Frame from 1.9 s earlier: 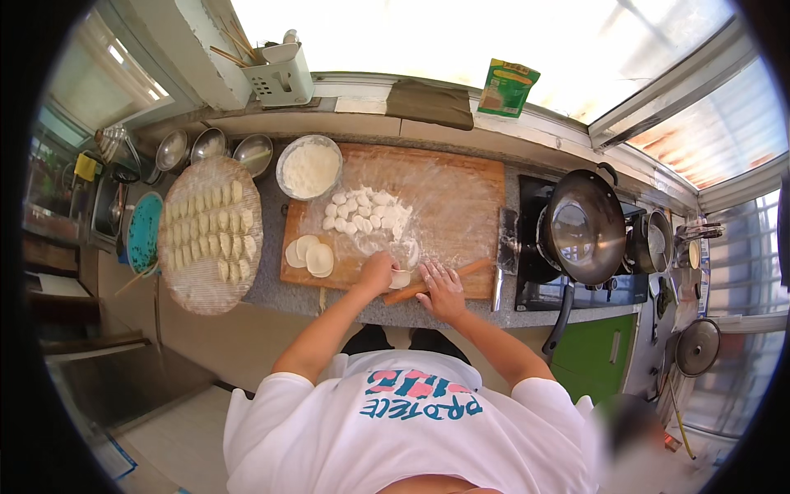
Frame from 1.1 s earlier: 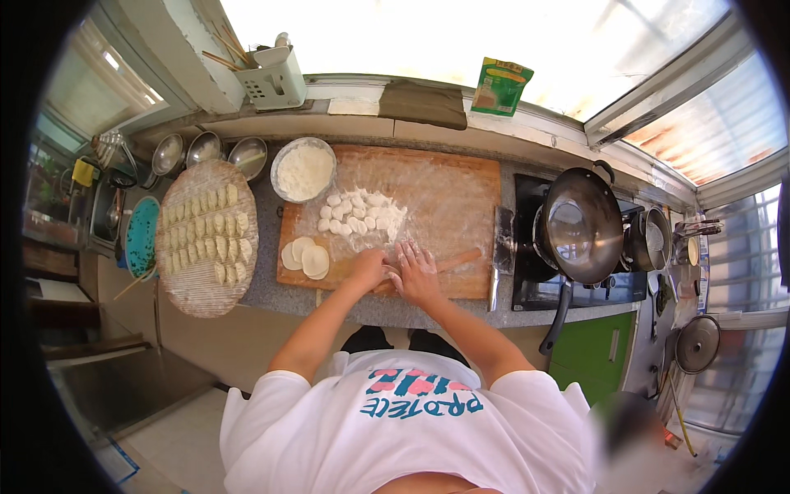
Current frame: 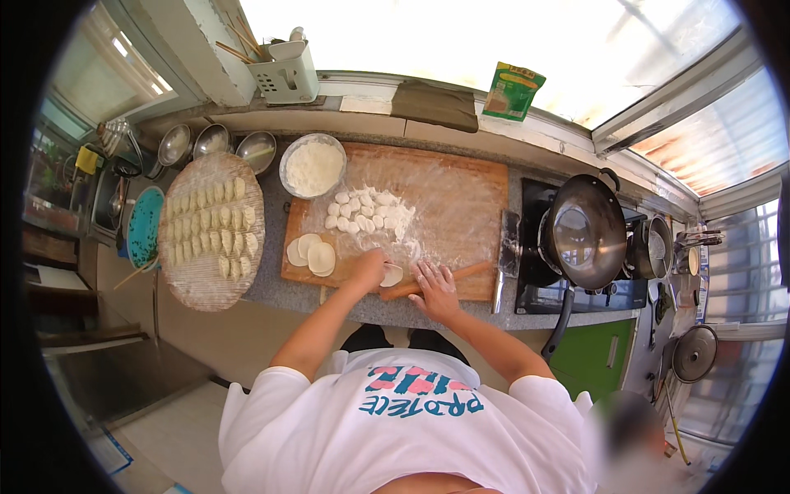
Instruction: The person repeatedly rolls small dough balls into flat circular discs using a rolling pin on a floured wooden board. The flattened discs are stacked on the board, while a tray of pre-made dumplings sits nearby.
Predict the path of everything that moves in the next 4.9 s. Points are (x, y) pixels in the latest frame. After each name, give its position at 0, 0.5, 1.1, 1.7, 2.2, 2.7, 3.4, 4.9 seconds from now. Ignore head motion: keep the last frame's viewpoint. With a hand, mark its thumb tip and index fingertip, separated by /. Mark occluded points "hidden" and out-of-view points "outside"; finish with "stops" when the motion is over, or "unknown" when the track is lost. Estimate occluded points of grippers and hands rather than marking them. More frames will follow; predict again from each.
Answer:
flat dough disc: (390, 274) (393, 267) (393, 272) (397, 271) (348, 259) (344, 263) stops
left hand: (386, 269)/(386, 266) (388, 265)/(389, 263) (390, 264)/(389, 261) (395, 264)/(391, 261) (342, 252)/(346, 254) (341, 245)/(341, 239) (400, 251)/(397, 245) (403, 249)/(398, 243)
right hand: (411, 298)/(415, 265) (402, 272)/(412, 240) (404, 288)/(414, 255) (414, 291)/(413, 263) (421, 293)/(418, 272) (419, 293)/(417, 274) (430, 297)/(427, 282) (424, 290)/(422, 277)

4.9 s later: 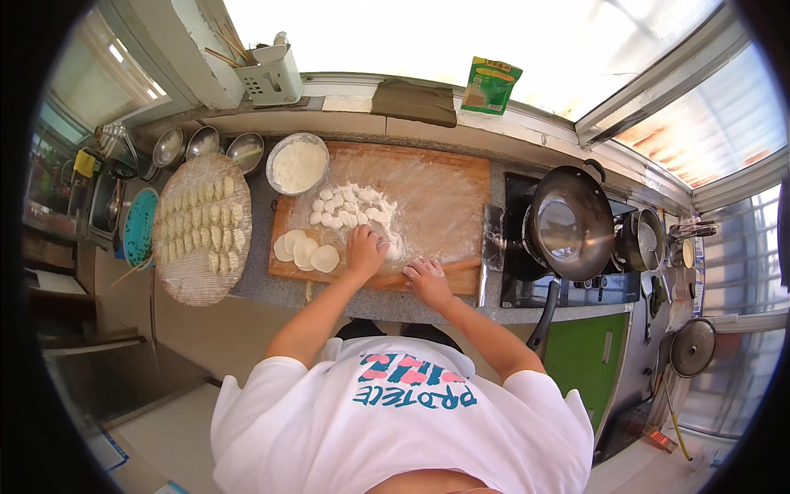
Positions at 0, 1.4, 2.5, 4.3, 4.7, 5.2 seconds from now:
wooden rolling pin: (427, 273) (423, 253) (423, 254) (423, 273) (422, 254) (419, 256)
piece of white dough: (379, 247) (383, 257) (381, 258) (383, 267) (380, 255) (380, 258)
left hand: (386, 245)/(381, 239) (383, 256)/(382, 254) (381, 258)/(379, 256) (381, 263)/(383, 263) (376, 255)/(376, 255) (381, 258)/(380, 257)
right hand: (408, 285)/(406, 272) (388, 255)/(397, 222) (390, 254)/(399, 225) (397, 289)/(401, 255) (388, 262)/(396, 229) (386, 259)/(394, 225)

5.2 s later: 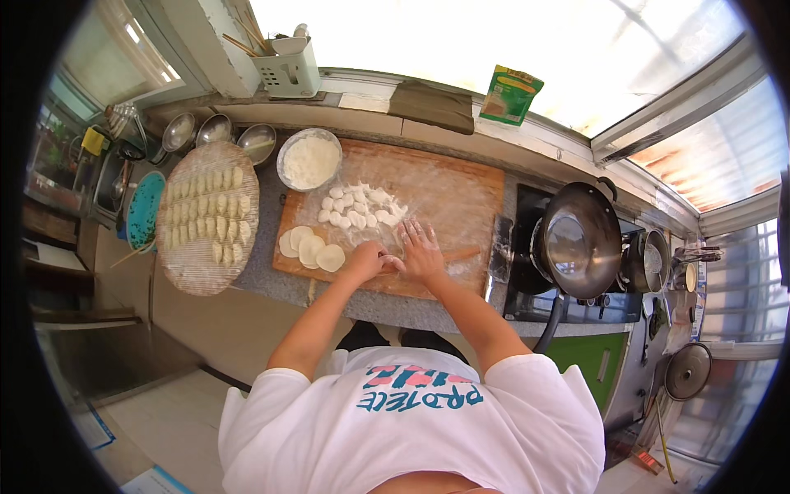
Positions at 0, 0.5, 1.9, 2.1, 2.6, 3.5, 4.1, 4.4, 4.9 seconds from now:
wooden rolling pin: (426, 262) (425, 259) (425, 279) (425, 265) (425, 265) (427, 281) (426, 282) (423, 266) (426, 262)
piece of white dough: (386, 261) (385, 261) (388, 272) (389, 268) (390, 261) (389, 277) (386, 278) (387, 265) (387, 261)
right hand: (393, 262)/(403, 228) (393, 258)/(403, 225) (400, 295)/(407, 260) (393, 268)/(403, 234) (394, 267)/(405, 233) (402, 298)/(411, 263) (399, 292)/(408, 256) (395, 273)/(406, 239) (394, 261)/(406, 228)

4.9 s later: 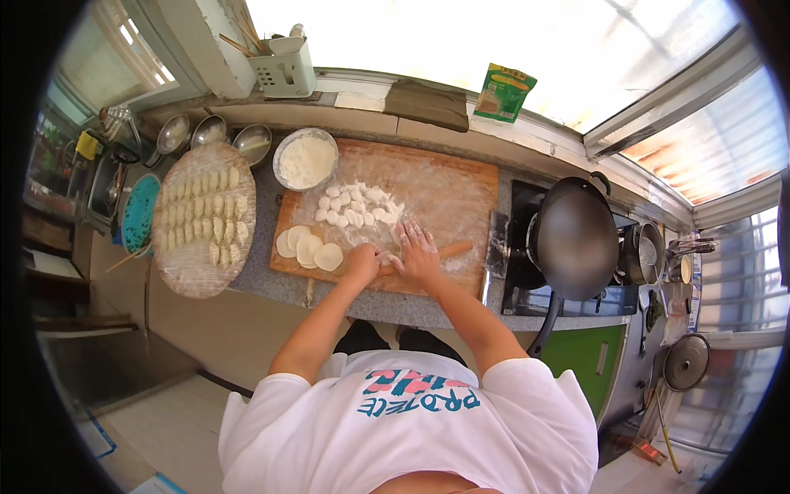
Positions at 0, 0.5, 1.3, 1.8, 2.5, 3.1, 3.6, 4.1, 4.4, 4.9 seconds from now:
wooden rolling pin: (422, 259) (420, 258) (419, 276) (422, 274) (421, 273) (422, 274) (426, 276) (427, 280) (425, 276) (428, 271)
piece of white dough: (384, 259) (385, 262) (385, 264) (356, 266) (321, 243) stops
piece of white dough: hidden hidden hidden hidden hidden (382, 223) (391, 249) (390, 253) stops
left hand: (379, 260)/(379, 259) (381, 260)/(380, 259) (386, 256)/(383, 256) (357, 264)/(353, 255) (354, 243)/(354, 236) (387, 245)/(385, 234) (400, 256)/(395, 237) (416, 261)/(420, 230) (415, 255)/(418, 222) (387, 261)/(384, 253)
right hand: (391, 260)/(402, 226) (390, 256)/(402, 222) (402, 292)/(403, 260) (402, 289)/(404, 264) (403, 286)/(403, 269) (402, 288)/(404, 274) (406, 289)/(410, 272) (401, 297)/(409, 272) (404, 293)/(404, 273) (408, 286)/(405, 270)

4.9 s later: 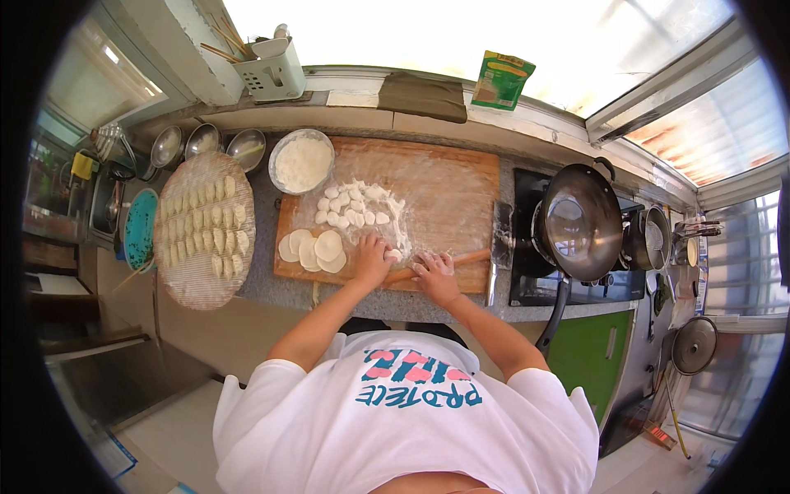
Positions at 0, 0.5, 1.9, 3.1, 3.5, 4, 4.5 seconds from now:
right hand: (415, 281)/(411, 266) (399, 255)/(408, 220) (406, 288)/(411, 253) (398, 271)/(404, 236) (402, 286)/(410, 250) stops

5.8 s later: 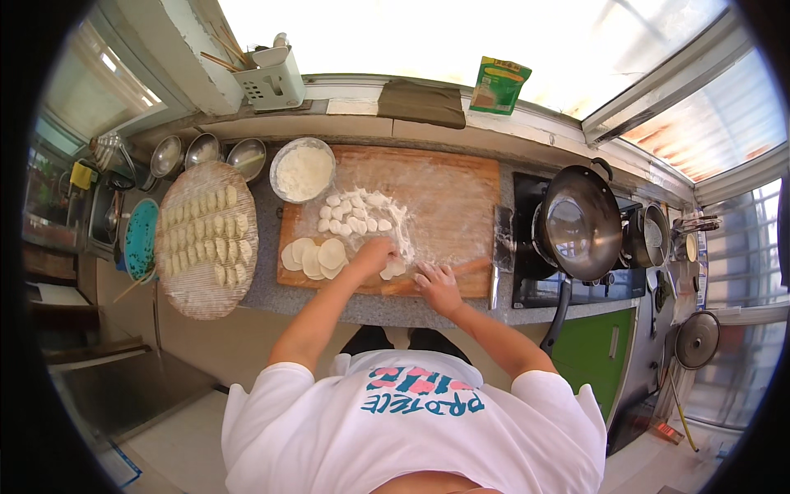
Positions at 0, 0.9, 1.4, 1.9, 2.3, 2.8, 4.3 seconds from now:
left hand: (392, 256)/(394, 255) (387, 280)/(387, 277) (389, 268)/(386, 263) (388, 258)/(385, 258) (389, 263)/(386, 260) (394, 263)/(396, 260) (386, 263)/(388, 261)
right hand: (419, 289)/(416, 277) (420, 288)/(420, 277) (406, 292)/(409, 264) (394, 271)/(409, 235) (394, 272)/(405, 237) (416, 291)/(412, 274) (396, 272)/(409, 247)

